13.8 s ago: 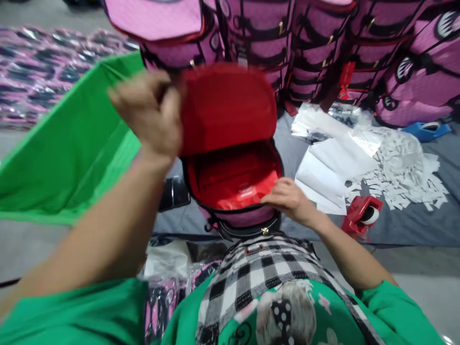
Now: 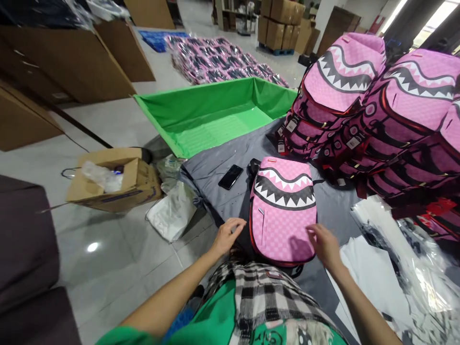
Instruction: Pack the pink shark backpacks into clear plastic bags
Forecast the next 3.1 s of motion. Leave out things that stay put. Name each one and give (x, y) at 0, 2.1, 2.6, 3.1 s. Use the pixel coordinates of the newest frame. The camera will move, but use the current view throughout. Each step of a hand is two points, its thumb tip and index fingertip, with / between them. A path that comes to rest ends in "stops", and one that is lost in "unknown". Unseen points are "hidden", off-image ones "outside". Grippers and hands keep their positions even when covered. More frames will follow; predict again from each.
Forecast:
pink shark backpack: (283, 211) (283, 211) (287, 217) (291, 224)

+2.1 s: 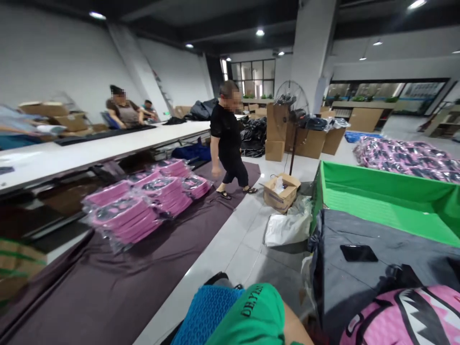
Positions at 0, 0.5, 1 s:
pink shark backpack: (406, 318) outside outside

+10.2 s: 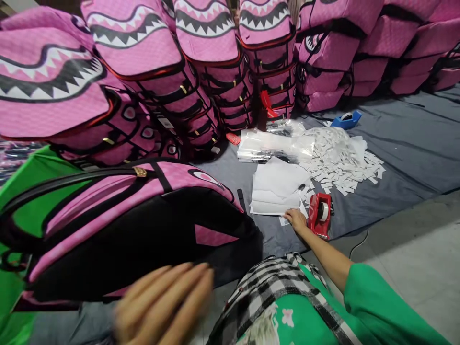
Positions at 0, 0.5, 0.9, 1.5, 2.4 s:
white tissue paper sheet: (277, 204) (293, 244) (253, 258) (19, 335) (39, 237)
left hand: (216, 286)/(225, 276) (282, 244)/(281, 234) (226, 259)/(227, 268) outside outside/(18, 227)
right hand: (284, 215)/(284, 217) (289, 231)/(291, 233) (269, 240)/(273, 199) (21, 234)/(115, 214) (22, 180)/(16, 182)

